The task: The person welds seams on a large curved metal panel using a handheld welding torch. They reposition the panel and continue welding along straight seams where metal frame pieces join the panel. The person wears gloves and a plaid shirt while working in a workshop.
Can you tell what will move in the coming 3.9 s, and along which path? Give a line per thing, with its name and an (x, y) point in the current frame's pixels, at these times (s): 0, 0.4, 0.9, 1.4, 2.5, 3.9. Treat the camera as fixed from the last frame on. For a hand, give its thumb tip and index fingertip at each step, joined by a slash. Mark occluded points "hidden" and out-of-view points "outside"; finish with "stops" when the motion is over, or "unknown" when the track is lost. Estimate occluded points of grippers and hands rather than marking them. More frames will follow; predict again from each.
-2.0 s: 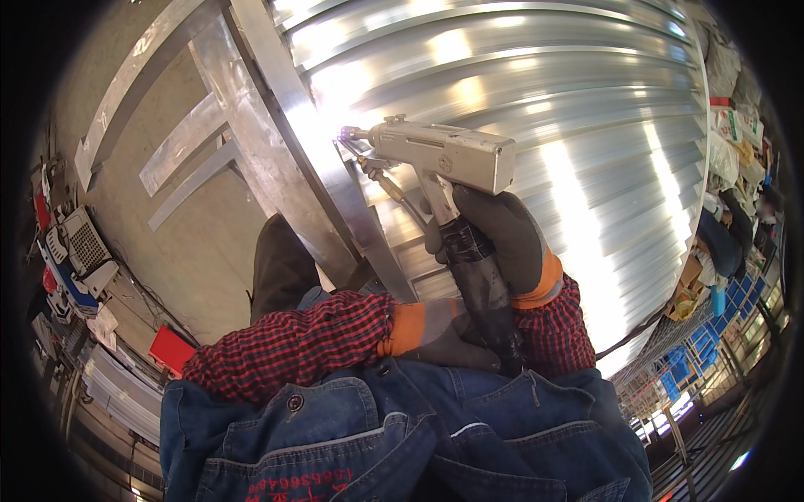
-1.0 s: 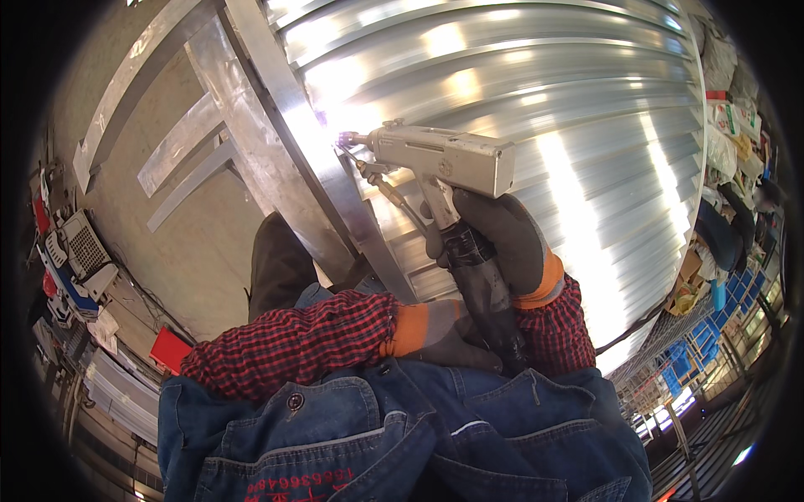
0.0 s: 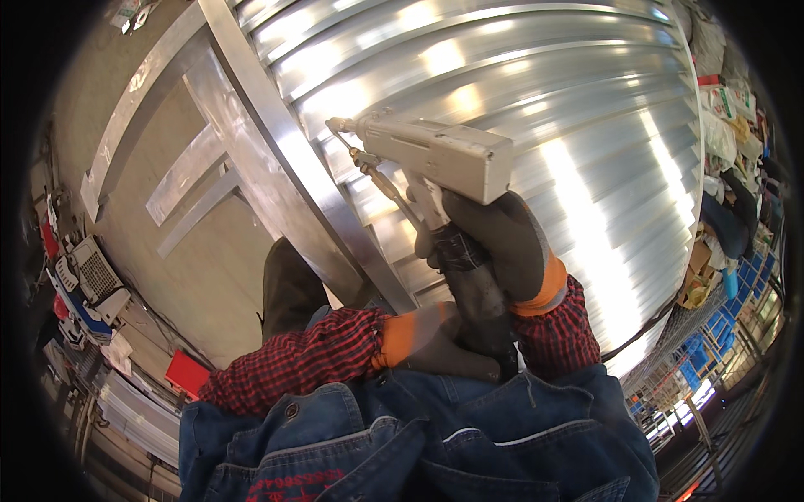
silver handheld welding torch with black-wrapped handle: (425, 188) (388, 156) (377, 150) (378, 146) (389, 156) (401, 175)
left hand: (490, 371)/(505, 351) (475, 335)/(484, 313) (473, 318)/(475, 308) (476, 318)/(478, 305) (486, 330)/(491, 320) (490, 354)/(499, 330)
right hand: (450, 195)/(425, 194) (400, 162)/(387, 175) (385, 149)/(376, 190) (386, 146)/(377, 171) (401, 170)/(387, 179) (413, 182)/(397, 201)

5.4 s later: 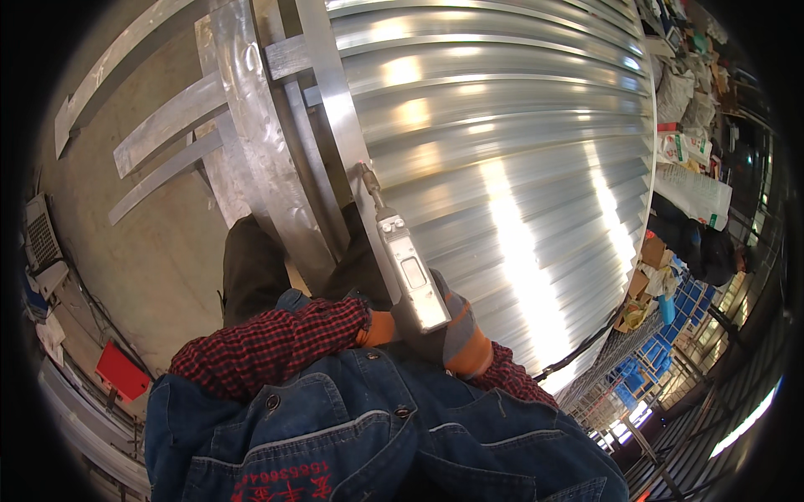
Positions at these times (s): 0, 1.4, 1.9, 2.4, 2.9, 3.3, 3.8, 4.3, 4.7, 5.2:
silver handheld welding torch with black-wrapped handle: (407, 269) (434, 224) (433, 222) (438, 215) (446, 214) (450, 216) (455, 220) (457, 227) (459, 229) (462, 236)
left hand: (401, 334)/(408, 327) (477, 349)/(482, 323) (475, 352)/(483, 327) (480, 346)/(486, 332) (492, 350)/(494, 330) (500, 352)/(495, 334) (501, 356)/(500, 339) (501, 360)/(499, 346) (502, 361)/(499, 350) (506, 364)/(501, 356)
right hand: (398, 315)/(400, 280) (470, 240)/(445, 235) (462, 244)/(441, 239) (469, 231)/(444, 224) (477, 224)/(449, 229) (479, 223)/(456, 242) (480, 230)/(457, 238) (482, 235)/(459, 234) (484, 238)/(459, 242) (486, 244)/(461, 244)

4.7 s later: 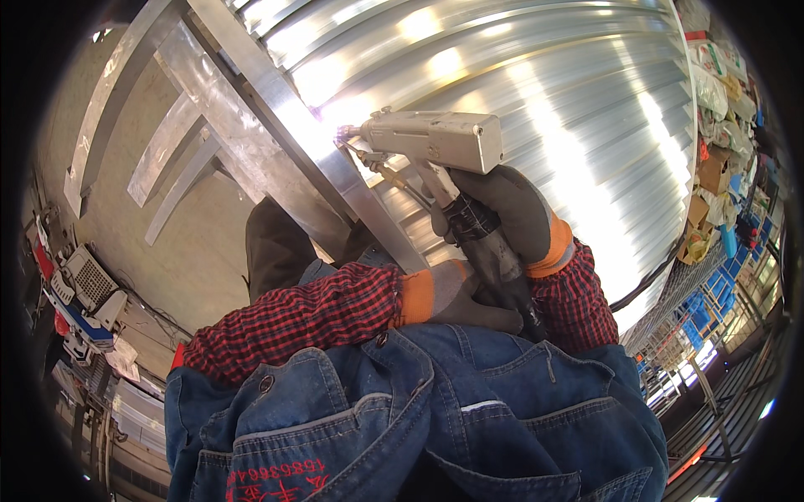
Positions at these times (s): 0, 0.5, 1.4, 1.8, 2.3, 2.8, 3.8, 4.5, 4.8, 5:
silver handheld welding torch with black-wrapped handle: (433, 169) (439, 177) (440, 200) (417, 181) (403, 170) (408, 155) (422, 164) (432, 177) (434, 182) (437, 187)
left hand: (512, 323)/(517, 307) (517, 327)/(519, 314) (490, 324)/(498, 307) (490, 297)/(487, 283) (479, 280)/(481, 278) (495, 271)/(492, 270) (510, 281)/(504, 281) (518, 292)/(511, 289) (518, 299)/(509, 298) (517, 304)/(512, 302)
right hand: (457, 175)/(436, 184) (462, 181)/(440, 186) (470, 211)/(445, 209) (442, 193)/(423, 184) (429, 172)/(412, 187) (431, 155)/(412, 163) (449, 160)/(424, 181) (458, 175)/(429, 185) (460, 181)/(432, 186) (462, 184)/(435, 189)

